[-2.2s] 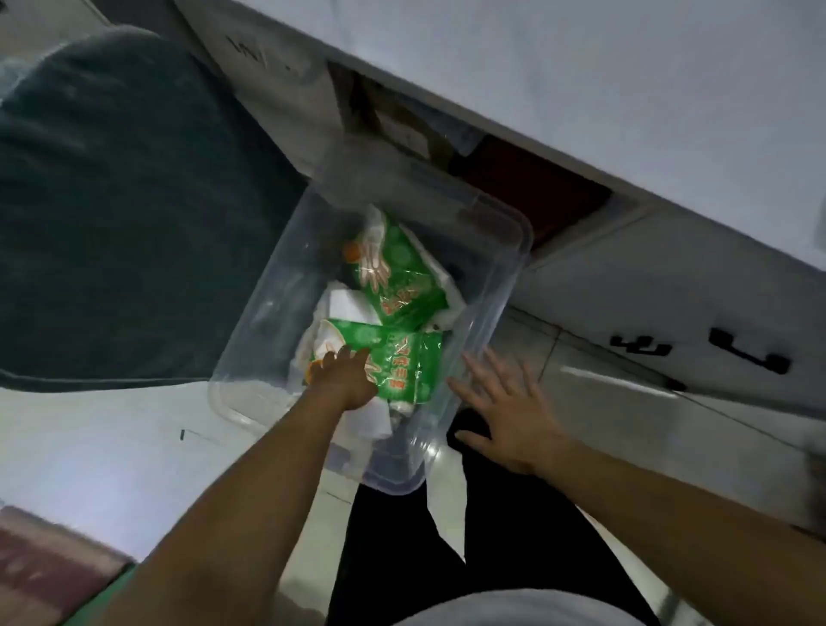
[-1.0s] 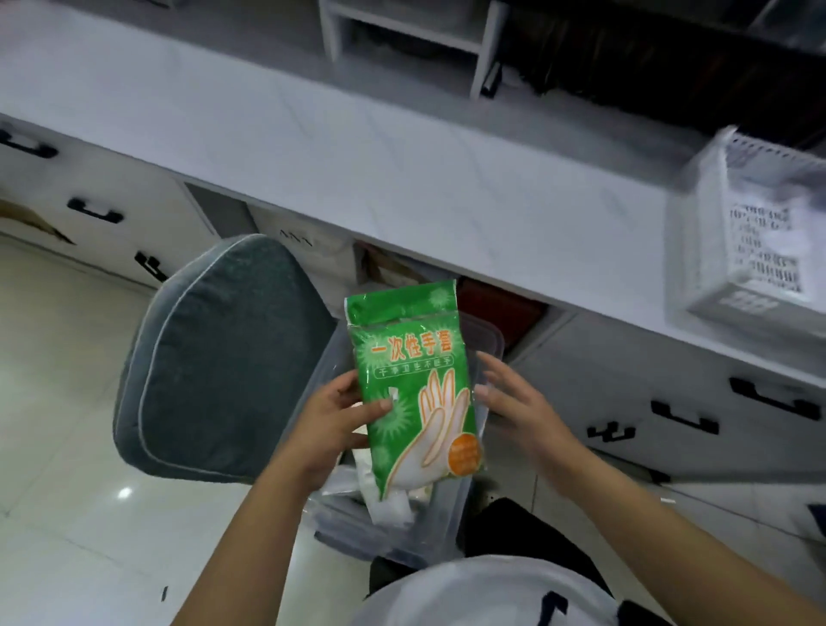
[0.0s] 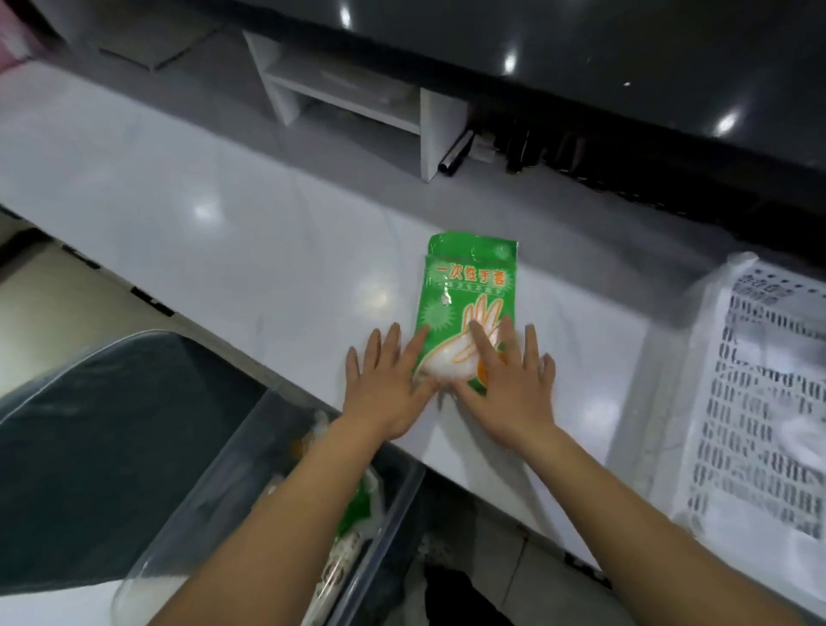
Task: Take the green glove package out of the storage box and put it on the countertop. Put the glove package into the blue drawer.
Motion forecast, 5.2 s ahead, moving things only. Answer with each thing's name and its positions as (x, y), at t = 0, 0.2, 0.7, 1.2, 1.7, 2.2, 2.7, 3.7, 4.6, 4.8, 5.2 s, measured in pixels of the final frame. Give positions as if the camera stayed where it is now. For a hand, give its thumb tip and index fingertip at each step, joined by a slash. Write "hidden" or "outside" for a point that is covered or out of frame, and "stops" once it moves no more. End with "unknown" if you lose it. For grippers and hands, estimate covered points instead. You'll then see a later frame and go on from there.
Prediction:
green glove package: (354, 497) (354, 497) (354, 497) (354, 497) (333, 471) (281, 524) (212, 560) (475, 299) (475, 308) (473, 310) (447, 367)
left hand: (438, 372)/(422, 323) (434, 378)/(419, 329) (277, 421)/(270, 381) (311, 543)/(296, 529) (333, 492)/(319, 498) (275, 538)/(268, 528) (153, 555)/(174, 530) (423, 338)/(426, 298) (459, 312)/(447, 300) (453, 325)/(434, 306) (443, 399)/(410, 353)
right hand: (450, 373)/(475, 320) (454, 379)/(480, 330) (355, 428)/(363, 361) outside/(350, 570) outside/(348, 576) (327, 585)/(324, 509) (229, 525)/(223, 513) (478, 356)/(502, 288) (473, 356)/(477, 283) (487, 354)/(501, 269) (587, 446)/(587, 390)

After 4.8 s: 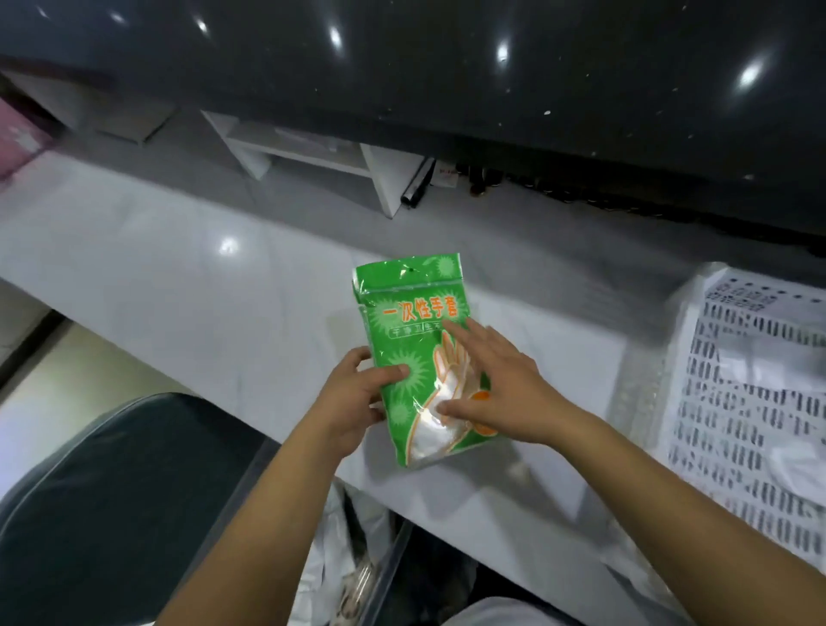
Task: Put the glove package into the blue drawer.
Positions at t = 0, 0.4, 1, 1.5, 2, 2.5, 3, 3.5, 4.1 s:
green glove package: (423, 359) (375, 442) outside outside outside outside outside outside outside
left hand: (407, 373)/(393, 353) (373, 471)/(347, 422) outside outside outside outside outside outside outside
right hand: (435, 406)/(444, 316) (500, 523)/(526, 444) outside outside outside outside outside outside outside

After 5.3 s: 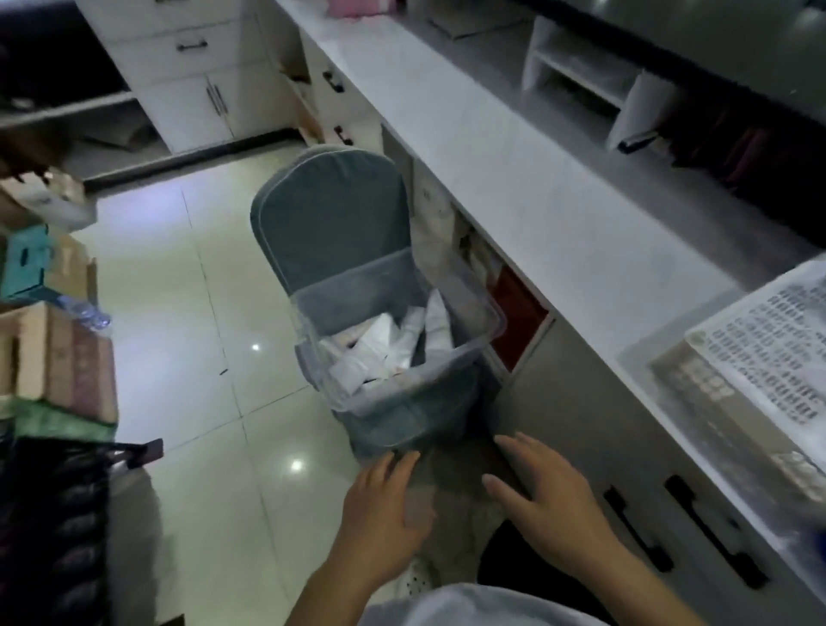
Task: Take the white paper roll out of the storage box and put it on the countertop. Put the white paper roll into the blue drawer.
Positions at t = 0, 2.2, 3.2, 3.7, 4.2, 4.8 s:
clear plastic bag bundle: hidden (404, 327) (420, 312) (479, 228) (579, 245) (576, 238)
clear plastic bag bundle: hidden (336, 338) (353, 330) (386, 248) (499, 191) (534, 215)
left hand: (436, 504)/(416, 444) (372, 350)/(368, 346) (338, 327)/(340, 329) (373, 252)/(373, 253) (487, 209)/(488, 198) (507, 270)/(513, 244)
right hand: (485, 474)/(493, 431) (403, 323)/(409, 329) (420, 311)/(421, 314) (483, 227)/(486, 222) (599, 232)/(613, 224) (542, 288)/(568, 268)

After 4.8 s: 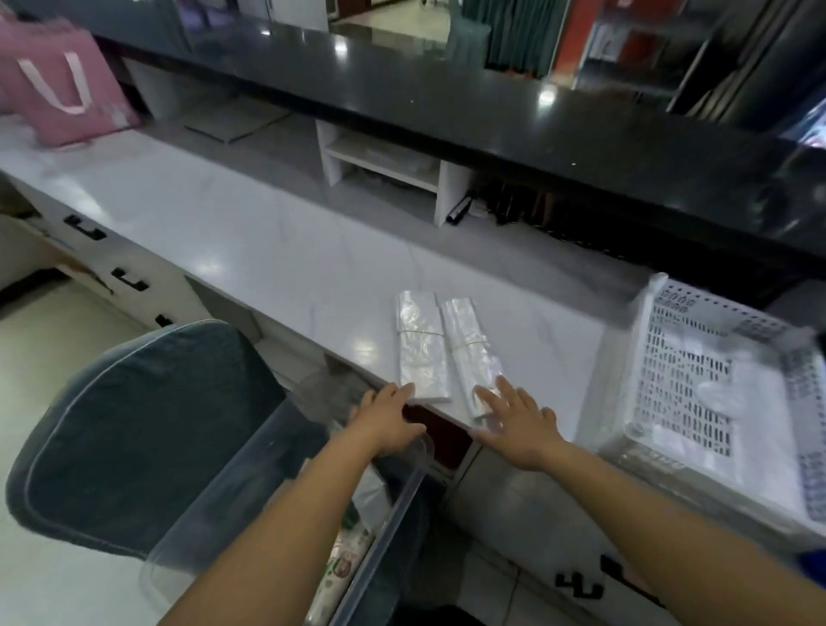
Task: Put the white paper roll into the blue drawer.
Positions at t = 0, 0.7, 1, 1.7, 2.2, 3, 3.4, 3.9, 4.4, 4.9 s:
clear plastic bag bundle: (472, 354) (476, 354) (482, 323) (494, 341) (477, 376) (625, 447) outside outside outside outside
clear plastic bag bundle: (421, 345) (427, 344) (438, 313) (481, 357) (472, 393) hidden hidden hidden hidden hidden
left hand: (424, 422)/(411, 380) (420, 342)/(407, 325) (452, 359)/(473, 340) (447, 313)/(461, 295) (444, 368)/(449, 345) (631, 486)/(627, 426) (787, 464)/outside outside outside outside
right hand: (470, 427)/(478, 384) (479, 349)/(482, 334) (484, 314)/(474, 296) (491, 335)/(482, 313) (507, 376)/(499, 361) (683, 448)/(674, 435) outside outside outside outside

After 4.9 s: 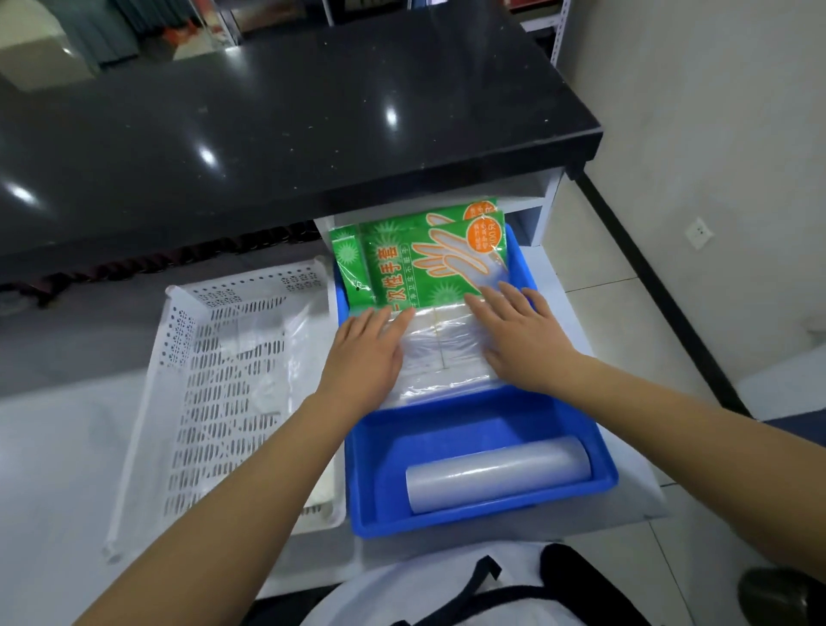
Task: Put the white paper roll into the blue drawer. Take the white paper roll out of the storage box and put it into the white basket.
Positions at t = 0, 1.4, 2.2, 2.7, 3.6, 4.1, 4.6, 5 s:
white banded bag roll: outside outside outside outside outside outside (149, 450) (188, 406)
left hand: (399, 344)/(407, 303) outside outside outside outside outside (56, 368)/(41, 336) (145, 343)/(143, 294)
right hand: (487, 342)/(473, 292) outside outside outside outside outside (199, 466)/(155, 396) (205, 433)/(205, 377)

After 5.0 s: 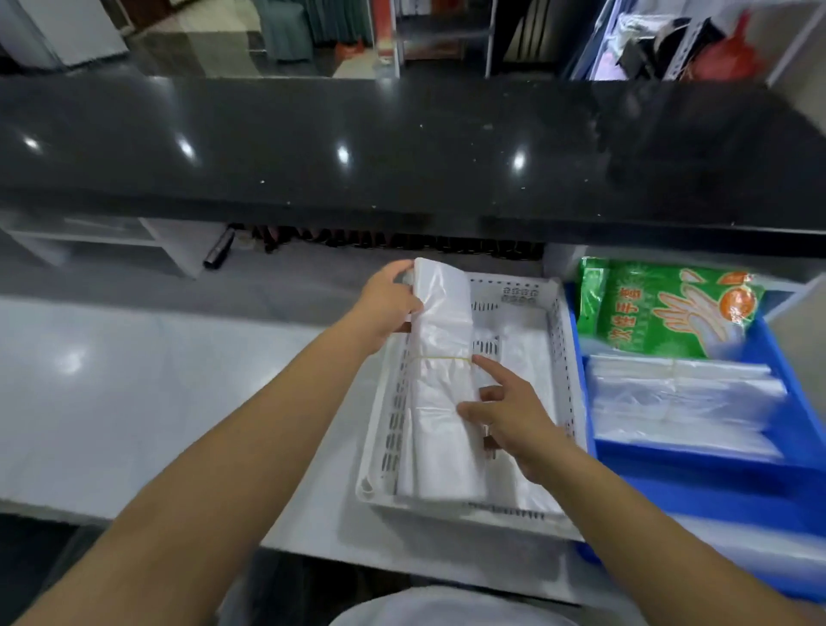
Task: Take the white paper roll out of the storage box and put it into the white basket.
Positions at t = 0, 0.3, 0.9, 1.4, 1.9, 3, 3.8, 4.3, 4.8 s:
white banded bag roll: (443, 378) (418, 389) (418, 390) (418, 393) (377, 396) stops
white banded bag roll: (208, 572) (208, 572) (208, 572) (208, 572) (208, 572) (210, 574) (131, 625) (27, 599) (276, 380)
left hand: (416, 311)/(418, 269) (391, 357)/(403, 331) (386, 358)/(395, 340) (378, 382)/(390, 365) outside (223, 596)/(212, 602) outside outside/(7, 573) (270, 484)/(277, 441)
right hand: (460, 408)/(464, 357) (432, 428)/(436, 371) (417, 445)/(424, 343) (408, 440)/(417, 347) (185, 594)/(163, 524) outside outside (26, 536)/(1, 493) (284, 346)/(285, 300)

